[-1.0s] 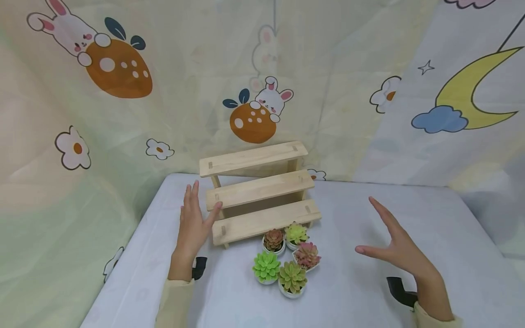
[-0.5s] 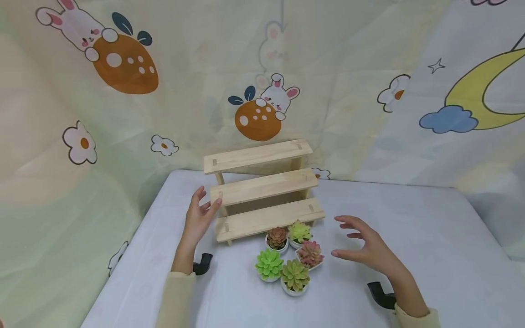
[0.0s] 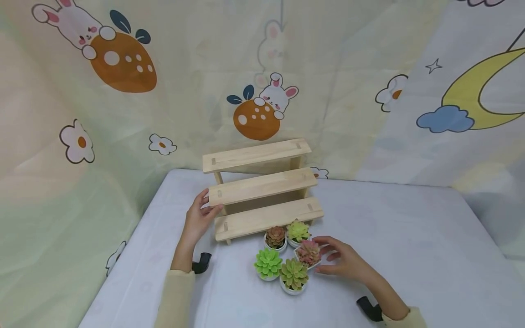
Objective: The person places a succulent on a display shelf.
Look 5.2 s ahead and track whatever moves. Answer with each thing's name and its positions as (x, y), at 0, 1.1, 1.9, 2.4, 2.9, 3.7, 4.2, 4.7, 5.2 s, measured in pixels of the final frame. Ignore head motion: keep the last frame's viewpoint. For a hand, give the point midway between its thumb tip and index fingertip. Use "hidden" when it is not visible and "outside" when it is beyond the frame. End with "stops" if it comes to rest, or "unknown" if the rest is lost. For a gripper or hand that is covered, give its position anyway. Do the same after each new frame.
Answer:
pink succulent in square white pot: (308, 254) (310, 256) (317, 250) (313, 239) (307, 229) (286, 206) (271, 191) (254, 171) (243, 156)
right hand: (316, 256) (314, 259) (321, 253) (317, 242) (312, 231) (290, 208) (277, 193) (258, 173) (246, 157)

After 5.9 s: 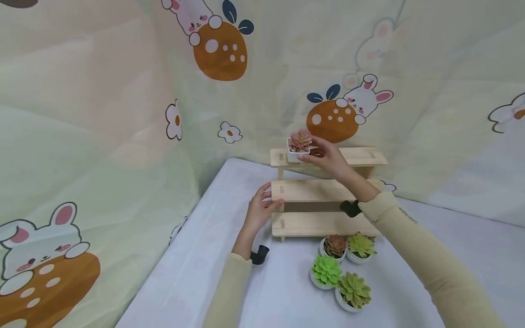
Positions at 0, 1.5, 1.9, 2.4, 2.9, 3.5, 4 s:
right hand: (303, 147) (319, 150) (336, 161) (359, 186) (375, 232) (375, 263) (361, 294)

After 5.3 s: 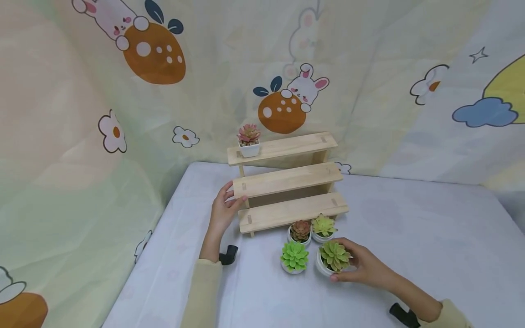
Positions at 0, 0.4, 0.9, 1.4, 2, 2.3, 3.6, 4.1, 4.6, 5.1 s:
olive-green succulent in round white pot: (333, 258) (334, 246) (326, 222) (330, 187) (316, 165) (306, 155) (292, 138) stops
right hand: (331, 261) (332, 249) (325, 225) (329, 191) (315, 169) (304, 158) (293, 138) (294, 138) (308, 145) (316, 160)

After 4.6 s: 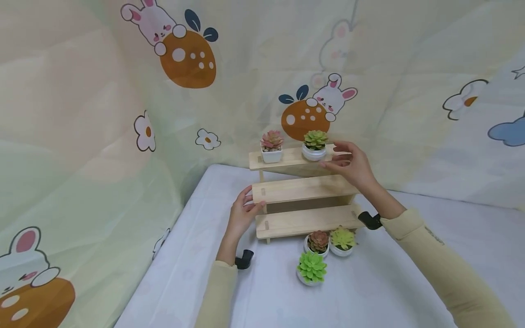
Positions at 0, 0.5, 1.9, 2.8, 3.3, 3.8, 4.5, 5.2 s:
pale yellow-green succulent in round white pot: (343, 241) (343, 241) (343, 241) (342, 241) (347, 241) (347, 233) (340, 215) (321, 200)
right hand: (331, 154) (339, 169) (353, 235) (346, 245) (349, 245) (350, 238) (343, 218) (325, 204)

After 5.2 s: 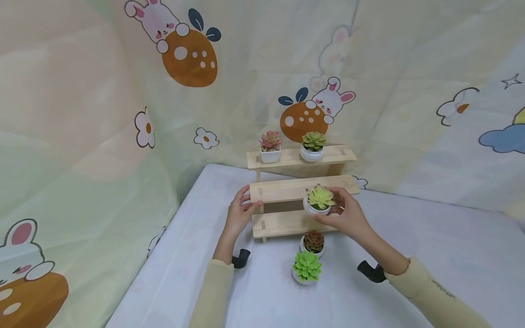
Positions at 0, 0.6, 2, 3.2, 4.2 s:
pale yellow-green succulent in round white pot: (318, 200) (299, 187) (275, 181) stops
right hand: (322, 204) (304, 190) (280, 183) (324, 224) (324, 247)

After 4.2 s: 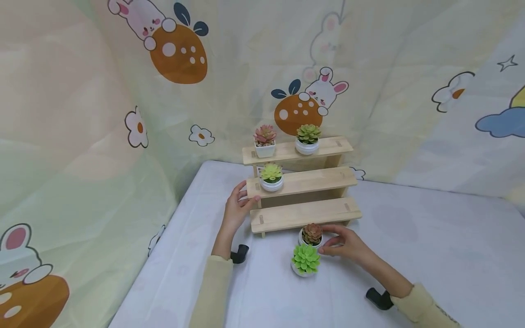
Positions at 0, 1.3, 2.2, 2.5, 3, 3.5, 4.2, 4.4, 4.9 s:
reddish-brown succulent in round white pot: (311, 236) (319, 236) (326, 223) (326, 216) (323, 205) (322, 192) (317, 180) (316, 177) (315, 175)
right hand: (322, 240) (322, 239) (330, 224) (329, 217) (326, 206) (325, 193) (321, 181) (319, 179) (318, 176)

